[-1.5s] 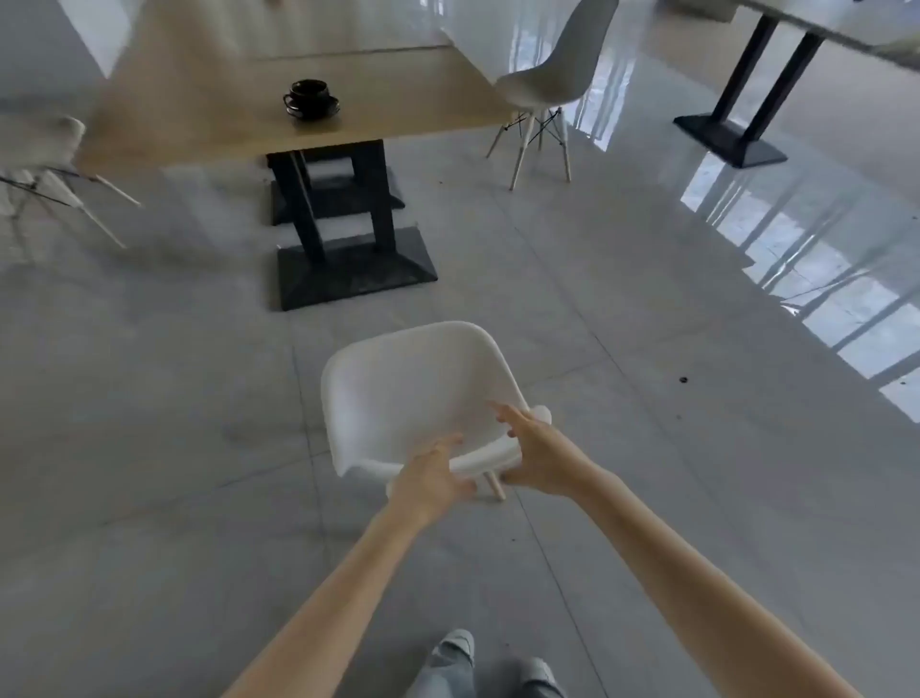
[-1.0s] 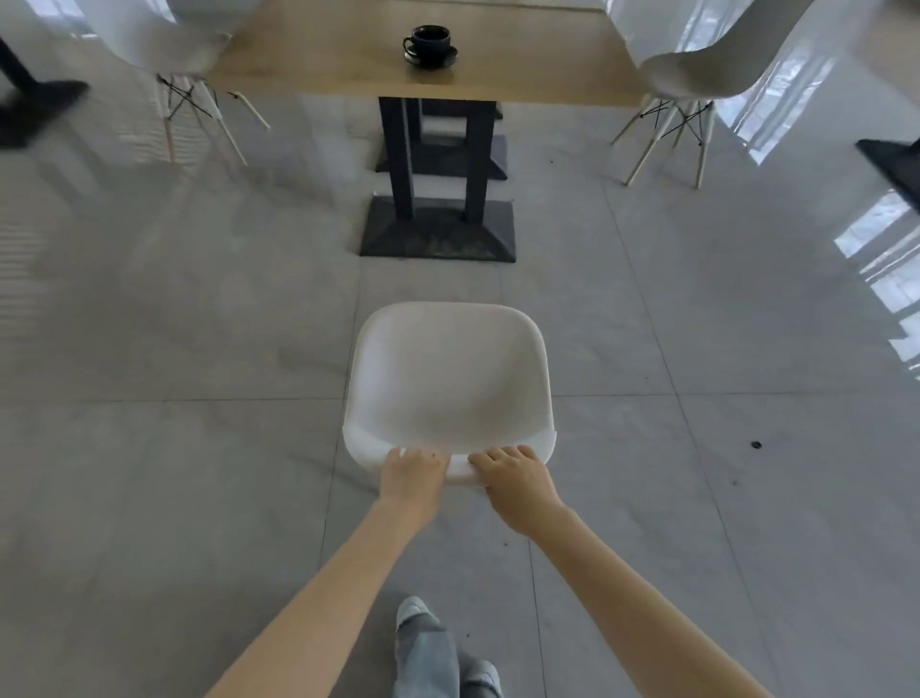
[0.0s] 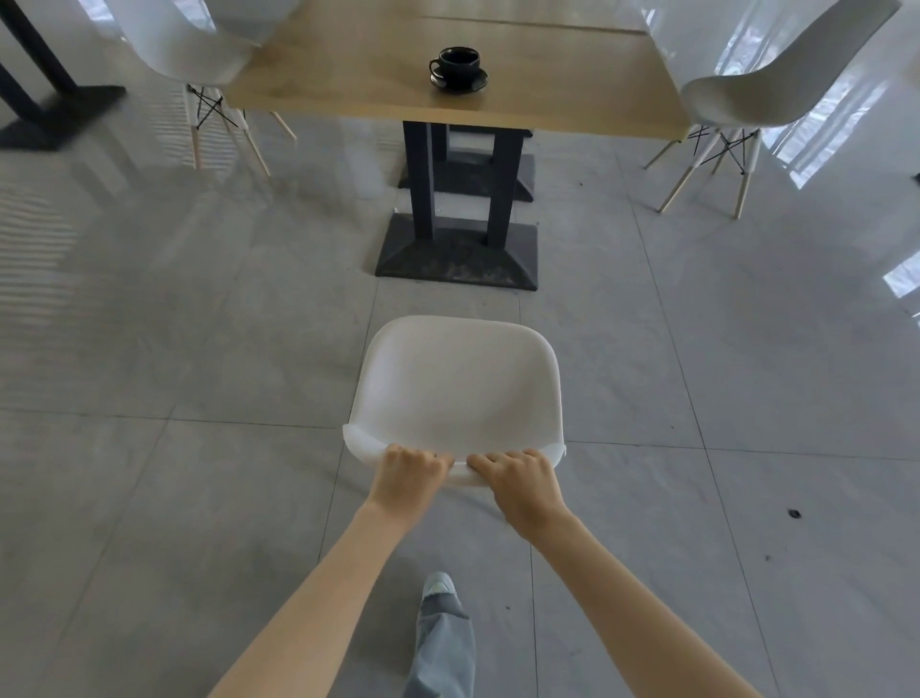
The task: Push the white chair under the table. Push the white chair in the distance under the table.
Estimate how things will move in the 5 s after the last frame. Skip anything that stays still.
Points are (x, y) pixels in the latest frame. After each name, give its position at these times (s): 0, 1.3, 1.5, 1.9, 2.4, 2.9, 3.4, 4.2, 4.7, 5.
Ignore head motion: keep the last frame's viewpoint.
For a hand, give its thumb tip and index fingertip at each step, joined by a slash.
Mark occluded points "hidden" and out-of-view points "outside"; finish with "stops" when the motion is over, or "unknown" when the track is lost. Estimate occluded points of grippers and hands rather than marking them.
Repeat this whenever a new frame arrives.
white plastic chair: (457, 399) (467, 243) (467, 238) (466, 232) (465, 233) (466, 233) (466, 241) stops
left hand: (409, 529)/(425, 505) (453, 270)/(458, 249) (453, 257)/(459, 237) (450, 240)/(460, 221) (445, 231)/(456, 213) (474, 216)/(477, 195) (652, 101)/(639, 82) (882, 48)/(872, 45) outside outside
right hand: (500, 472)/(474, 458) (498, 240)/(487, 236) (496, 230)/(485, 224) (499, 215)/(485, 211) (501, 221)/(488, 212) (492, 192)/(496, 173) (688, 99)/(726, 68) outside outside outside

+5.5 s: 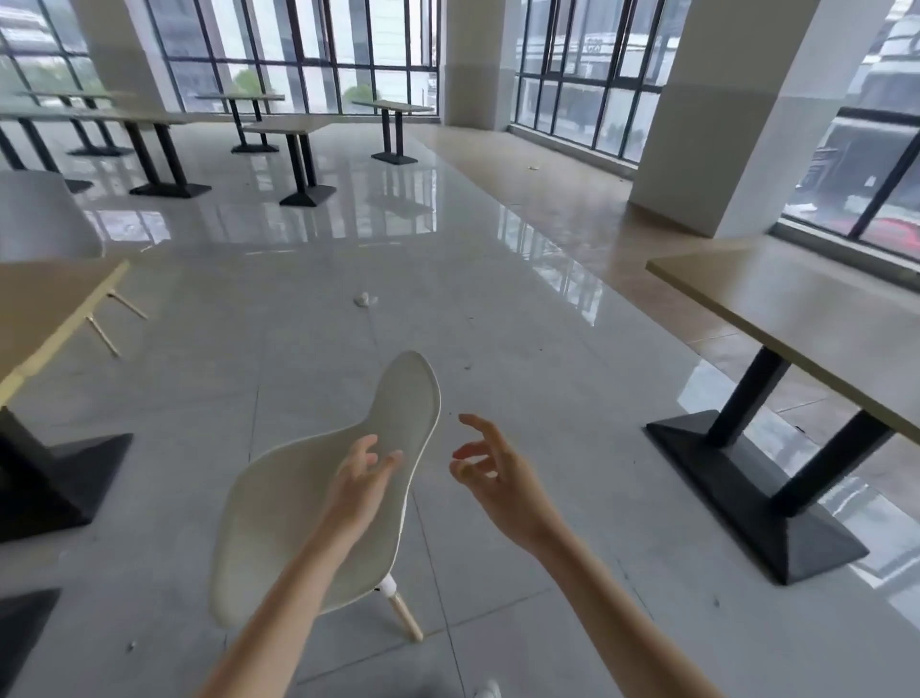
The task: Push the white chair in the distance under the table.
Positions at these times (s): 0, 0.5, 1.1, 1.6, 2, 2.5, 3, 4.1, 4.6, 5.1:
white plastic chair: (319, 504) (319, 504) (319, 504) (319, 504) (337, 489) (334, 473) (280, 473) (95, 482) (25, 479) outside
left hand: (395, 453)/(375, 436) (409, 376)/(392, 377) (416, 369)/(386, 377) (433, 386)/(400, 395) (426, 418)/(419, 418) (453, 421)/(434, 409) (393, 427)/(372, 417) (200, 461)/(179, 448) (135, 466)/(110, 454) (96, 483)/(75, 466)
right hand: (452, 463)/(454, 416) (444, 345)/(426, 329) (414, 337)/(392, 337) (429, 367)/(402, 374) (419, 386)/(414, 397) (432, 383)/(420, 386) (375, 392)/(360, 394) (208, 418)/(185, 419) (147, 420)/(120, 423) (122, 427)/(93, 432)

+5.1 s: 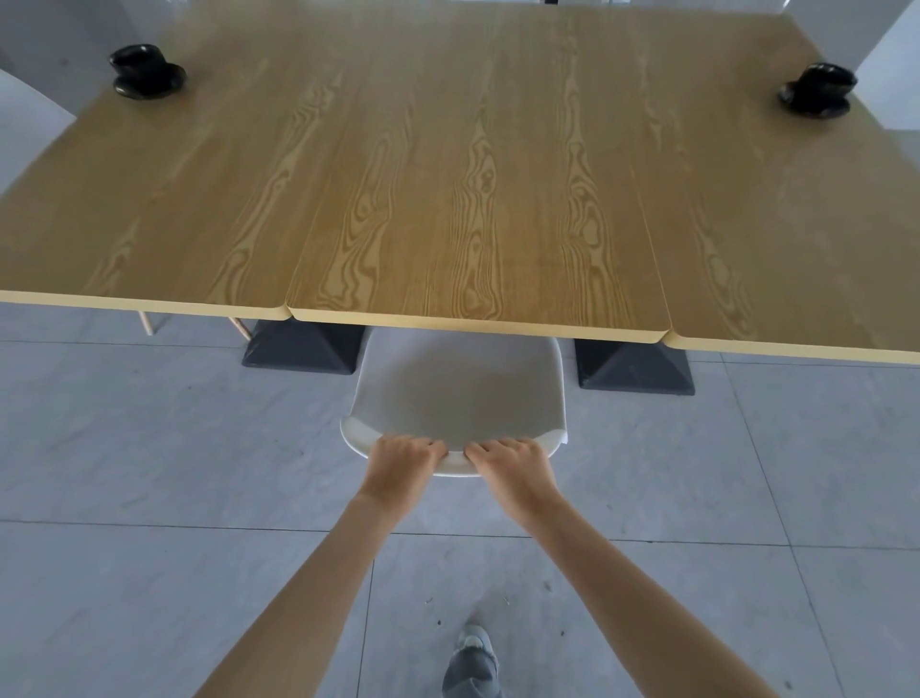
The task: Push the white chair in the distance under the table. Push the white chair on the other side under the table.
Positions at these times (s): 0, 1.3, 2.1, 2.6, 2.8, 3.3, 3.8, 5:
white plastic chair: (457, 396) (513, 412) stops
left hand: (400, 518)/(421, 493) outside outside outside outside outside outside outside
right hand: (511, 519)/(491, 490) outside outside outside outside outside outside outside

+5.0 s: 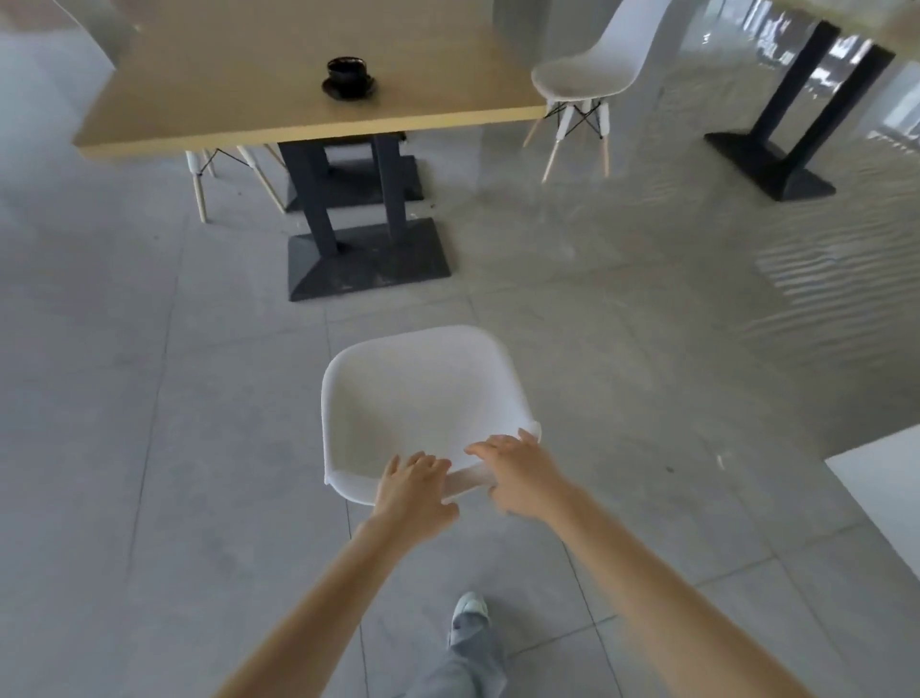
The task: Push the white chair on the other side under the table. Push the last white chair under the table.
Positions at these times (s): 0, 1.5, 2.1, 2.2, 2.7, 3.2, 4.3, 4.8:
white plastic chair: (424, 410) (402, 322) (392, 269) (391, 262) (388, 238) (386, 232) (376, 257) (376, 257)
left hand: (451, 499)/(449, 460) (384, 335)/(396, 333) (376, 258)/(385, 258) (374, 249)/(384, 248) (375, 214)/(384, 214) (373, 203)/(381, 205) (555, 88)/(547, 99) (660, 46)/(648, 48)
right hand: (493, 479)/(466, 441) (440, 348)/(432, 333) (424, 271)/(415, 256) (422, 261)/(414, 246) (425, 224)/(412, 212) (411, 190)/(400, 195) (594, 85)/(607, 72) (704, 24)/(713, 12)

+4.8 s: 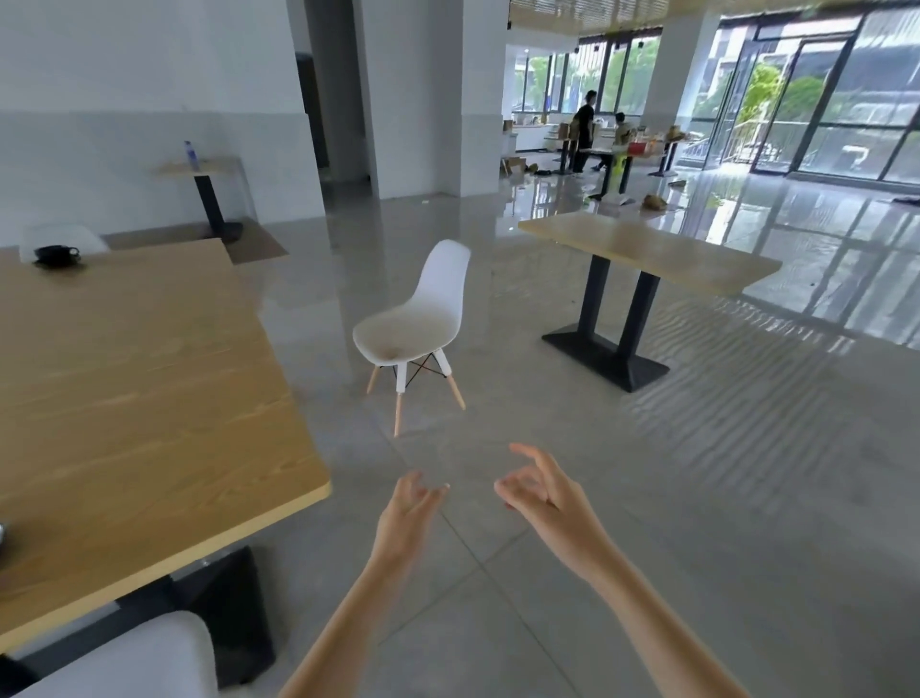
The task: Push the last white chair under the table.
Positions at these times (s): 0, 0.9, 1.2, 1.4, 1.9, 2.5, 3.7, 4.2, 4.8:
white plastic chair with stained seat: (418, 317) (418, 317) (418, 317) (418, 317) (418, 317) (418, 317) (413, 313) (391, 317) (351, 330)
left hand: (442, 486)/(428, 473) (494, 271)/(482, 267) (496, 250)/(481, 250) (492, 246)/(478, 247) (460, 234)/(450, 241) (448, 237)/(442, 243) (451, 261)/(446, 265) (443, 267)/(436, 264) (388, 272)/(383, 276)
right hand: (495, 482)/(502, 450) (521, 269)/(519, 259) (521, 242)/(518, 235) (515, 230)/(511, 223) (475, 223)/(468, 218) (450, 230)/(440, 229) (444, 257)/(445, 262) (421, 261)/(421, 267) (382, 268)/(382, 274)

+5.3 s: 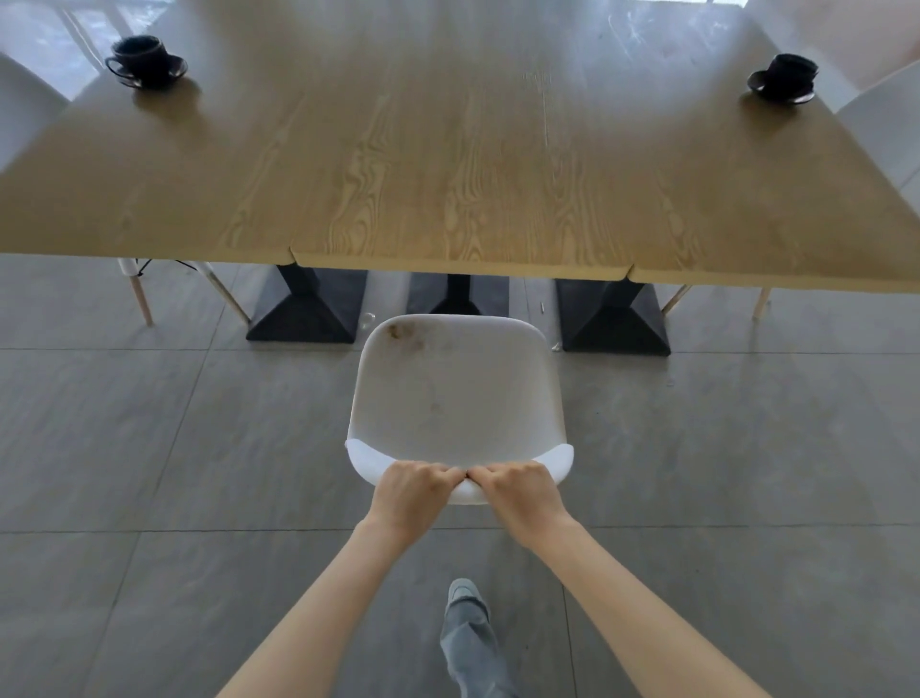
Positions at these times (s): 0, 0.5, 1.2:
white plastic chair with stained seat: (459, 403) (461, 360) (464, 347)
left hand: (422, 538)/(441, 517) (431, 443)/(448, 426) (438, 413)/(452, 397)
right hand: (492, 479)/(476, 472) (497, 400)/(481, 396) (500, 368)/(485, 368)

